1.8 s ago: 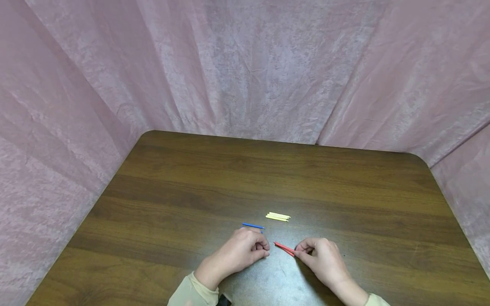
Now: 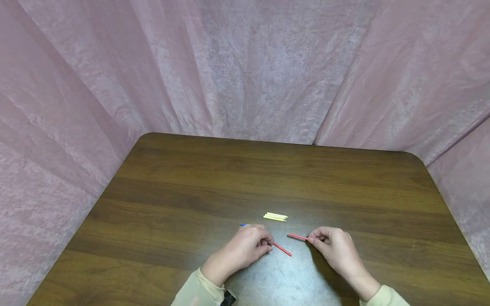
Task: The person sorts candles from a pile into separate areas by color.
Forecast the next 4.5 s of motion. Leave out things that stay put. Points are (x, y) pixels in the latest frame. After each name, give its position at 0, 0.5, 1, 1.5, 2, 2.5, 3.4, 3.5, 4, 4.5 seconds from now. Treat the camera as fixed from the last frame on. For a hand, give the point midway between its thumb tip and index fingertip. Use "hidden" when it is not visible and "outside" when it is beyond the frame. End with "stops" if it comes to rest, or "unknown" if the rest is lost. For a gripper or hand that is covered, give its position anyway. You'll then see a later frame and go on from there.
right hand: (306, 238) (308, 236) (311, 233) (310, 233) (310, 232) (311, 232) (310, 238) (310, 239) (312, 244) (313, 248)

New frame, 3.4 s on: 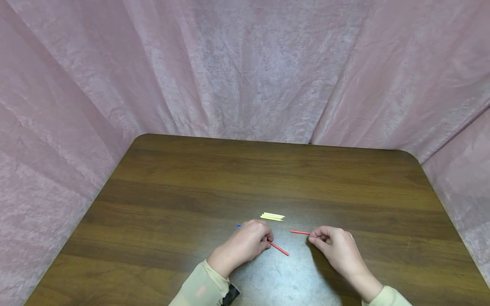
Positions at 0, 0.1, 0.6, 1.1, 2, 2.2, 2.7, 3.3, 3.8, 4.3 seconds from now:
thin red candle: (279, 248) (279, 248) (279, 250) (280, 250) (282, 248) (284, 248) (291, 247) (298, 244) (301, 242) (303, 240)
left hand: (267, 243) (267, 243) (266, 243) (265, 244) (268, 244) (271, 243) (279, 242) (286, 240) (288, 239) (290, 236)
right hand: (307, 238) (307, 238) (309, 244) (310, 248) (311, 253) (310, 255) (309, 258) (310, 262) (311, 264) (311, 267)

